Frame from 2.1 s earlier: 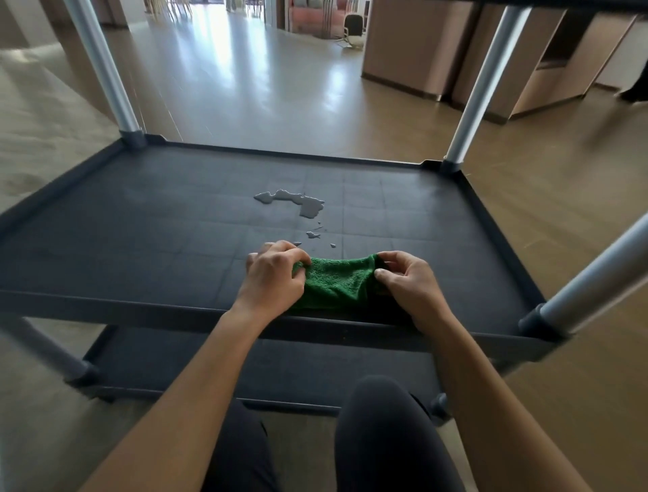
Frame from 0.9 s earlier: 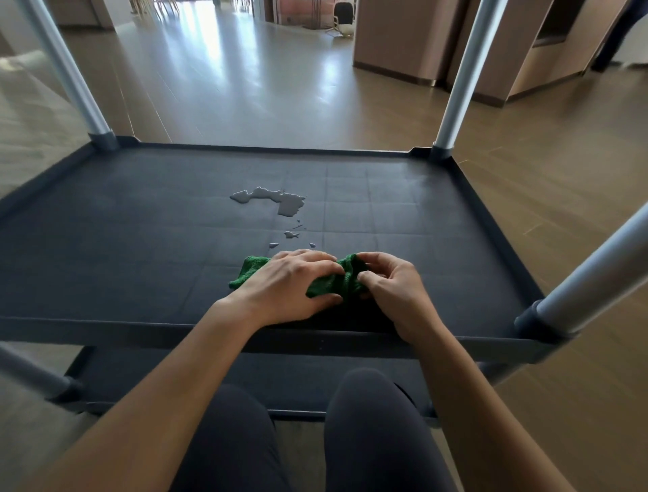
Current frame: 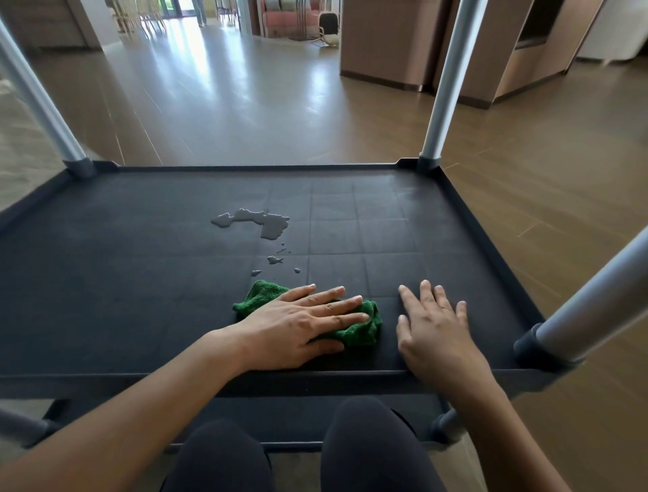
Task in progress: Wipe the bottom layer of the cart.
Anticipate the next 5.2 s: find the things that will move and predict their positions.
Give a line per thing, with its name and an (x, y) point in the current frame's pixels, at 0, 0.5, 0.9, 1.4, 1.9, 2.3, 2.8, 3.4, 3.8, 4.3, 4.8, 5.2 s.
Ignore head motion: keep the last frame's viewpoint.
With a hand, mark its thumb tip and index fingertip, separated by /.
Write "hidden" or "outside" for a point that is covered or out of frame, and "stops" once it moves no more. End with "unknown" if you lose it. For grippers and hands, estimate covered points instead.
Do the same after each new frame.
green cleaning cloth: (308, 313) (325, 255) (331, 305) (347, 266) (351, 281) (373, 300) (408, 289) (436, 315) (431, 257) (438, 326) (424, 250) (434, 300)
left hand: (346, 338)/(371, 303) (362, 261)/(370, 237) (370, 329)/(398, 307) (385, 273)/(400, 248) (392, 296)/(413, 269) (418, 322)/(441, 293) (459, 307)/(469, 274) (482, 342)/(513, 326) (477, 264)/(483, 242) (470, 365)/(512, 354) (464, 251)/(471, 231) (476, 324)/(507, 304)
right hand: (402, 309)/(406, 274) (398, 308)/(405, 274) (412, 309)/(413, 274) (418, 328)/(415, 264) (418, 305)/(412, 276) (462, 314)/(458, 277) (501, 317)/(502, 283) (556, 287)/(582, 297) (550, 296)/(576, 297) (551, 298)/(577, 304) stops

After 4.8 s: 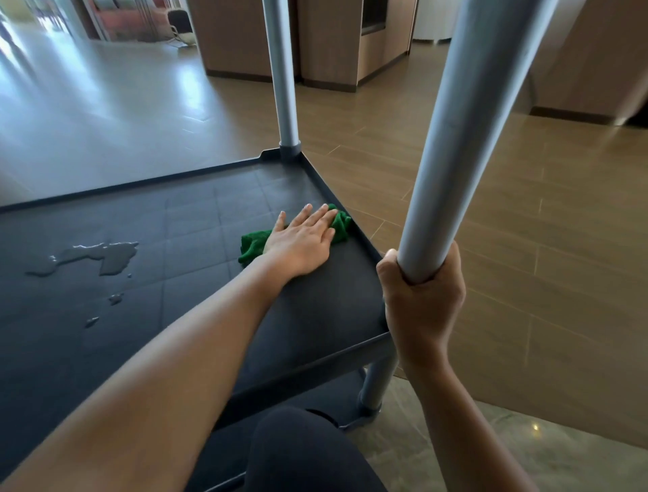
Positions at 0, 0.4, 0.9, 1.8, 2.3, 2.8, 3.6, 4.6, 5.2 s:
green cleaning cloth: (296, 238) (304, 288) (289, 245) (238, 350) (231, 351) (227, 262) (181, 348) (194, 345) (213, 248)
left hand: (331, 229)/(334, 209) (346, 299)/(368, 271) (324, 239)/(333, 217) (282, 361)/(309, 323) (282, 352)/(306, 315) (256, 248)/(263, 224) (224, 351)/(249, 312) (240, 354)/(263, 319) (238, 235)/(246, 214)
right hand: (388, 255)/(409, 253) (387, 259)/(410, 256) (384, 258)/(405, 254) (365, 280)/(406, 253) (293, 268)/(298, 247) (272, 296)/(288, 259) (278, 306)/(283, 267) (265, 289)/(288, 261) (261, 294)/(286, 258)

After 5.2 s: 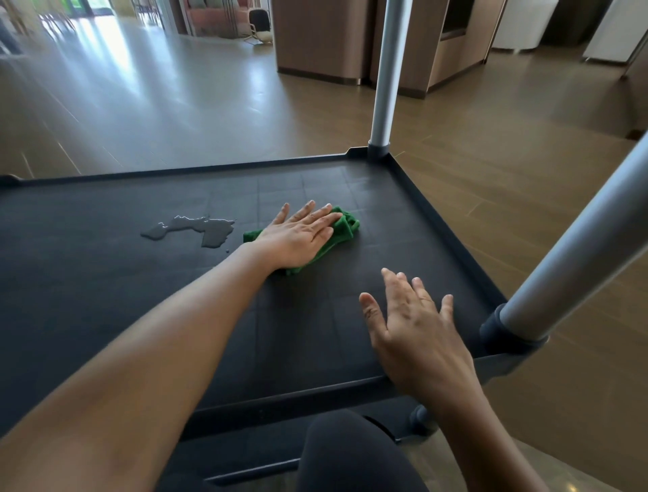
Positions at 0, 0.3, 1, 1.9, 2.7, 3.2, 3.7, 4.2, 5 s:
green cleaning cloth: (303, 239) (300, 258) (226, 365) (211, 264) (206, 275) (203, 296) (189, 346) (207, 253) (216, 305)
left hand: (330, 230)/(338, 211) (329, 259)/(341, 234) (263, 369)/(299, 338) (238, 269)/(252, 243) (231, 276)/(244, 247) (230, 307)/(252, 276) (217, 354)/(243, 323) (231, 256)/(245, 231) (245, 317)/(266, 280)
right hand: (366, 295)/(385, 262) (367, 298)/(390, 263) (290, 302)/(305, 275) (282, 321)/(302, 280) (268, 338)/(299, 281) (267, 340)/(298, 283) (261, 351)/(296, 286) (257, 348)/(294, 281) (298, 319)/(313, 269)

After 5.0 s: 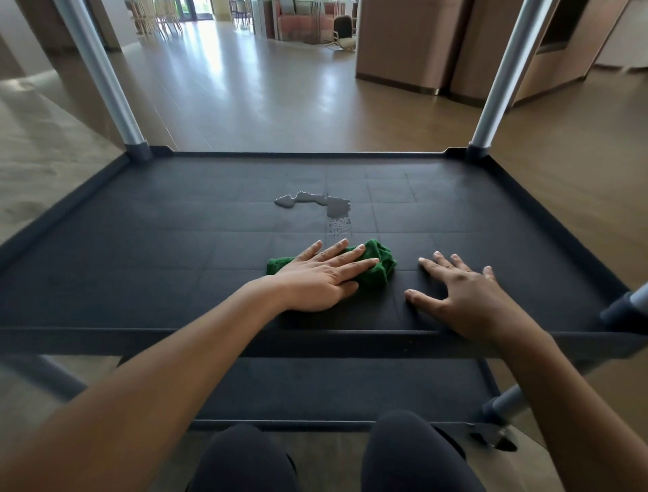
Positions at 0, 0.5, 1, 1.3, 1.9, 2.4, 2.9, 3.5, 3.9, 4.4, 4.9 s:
green cleaning cloth: (333, 267) (342, 262) (341, 263) (331, 269) (271, 270) (292, 215) (281, 248) (291, 238) (300, 208) (280, 272) (302, 228)
left hand: (357, 281)/(378, 253) (368, 274)/(387, 248) (371, 277)/(386, 248) (351, 284)/(375, 254) (289, 292)/(319, 265) (312, 221)/(322, 201) (300, 266)/(321, 238) (307, 250)/(328, 227) (318, 216)/(332, 198) (301, 290)/(326, 263) (318, 235)/(334, 213)
right hand: (406, 290)/(418, 251) (413, 283)/(425, 247) (409, 280)/(425, 247) (389, 276)/(404, 250) (328, 278)/(349, 246) (330, 276)/(351, 243) (334, 270)/(353, 240) (341, 272)/(353, 239) (343, 267)/(355, 237) (351, 267)/(354, 244) (352, 271)/(360, 235)

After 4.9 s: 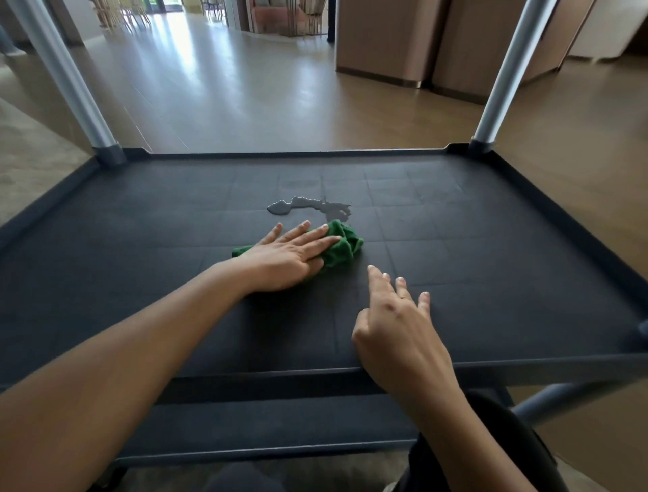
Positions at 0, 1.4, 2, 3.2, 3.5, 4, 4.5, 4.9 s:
green cleaning cloth: (301, 251) (335, 256) (330, 263) (337, 273) (289, 277) (282, 277) (274, 233) (270, 223)
left hand: (321, 259)/(337, 231) (363, 265)/(378, 239) (357, 277)/(377, 246) (357, 287)/(382, 258) (311, 293)/(334, 261) (317, 292)/(332, 257) (298, 235)/(304, 209) (295, 231)/(302, 206)
right hand: (369, 308)/(373, 261) (409, 320)/(413, 275) (406, 306)/(400, 257) (437, 263)/(422, 237) (435, 264)/(422, 240) (323, 283)/(340, 236) (327, 291)/(342, 239) (325, 293)/(342, 243)

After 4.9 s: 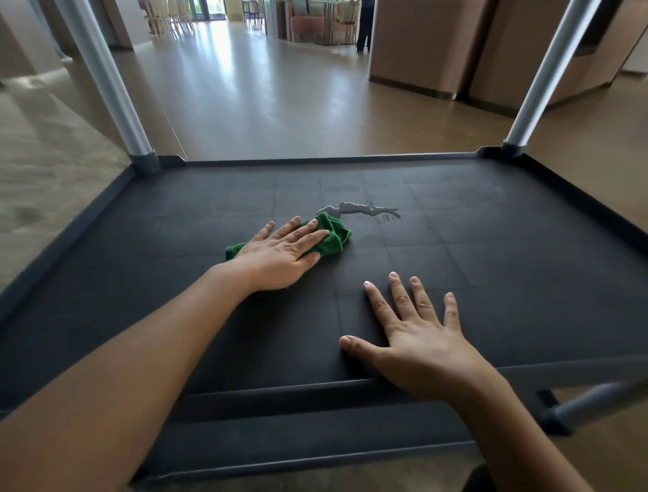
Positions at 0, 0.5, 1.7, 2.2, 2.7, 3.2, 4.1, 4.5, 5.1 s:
green cleaning cloth: (292, 243) (287, 316) (286, 323) (297, 240) (290, 293) (244, 335) (265, 358) (256, 290) (254, 263)
left hand: (317, 254)/(326, 227) (315, 338)/(340, 301) (323, 345)/(342, 306) (329, 241)/(328, 216) (322, 307)/(340, 269) (266, 357)/(293, 318) (312, 386)/(324, 328) (281, 297)/(290, 261) (281, 272)/(290, 241)
right hand: (346, 335)/(368, 275) (344, 331)/(366, 276) (335, 350)/(368, 279) (338, 345)/(368, 276) (335, 348)/(367, 279) (342, 356)/(363, 282) (331, 328)/(338, 287) (302, 346)/(339, 283) (304, 342)/(339, 283)

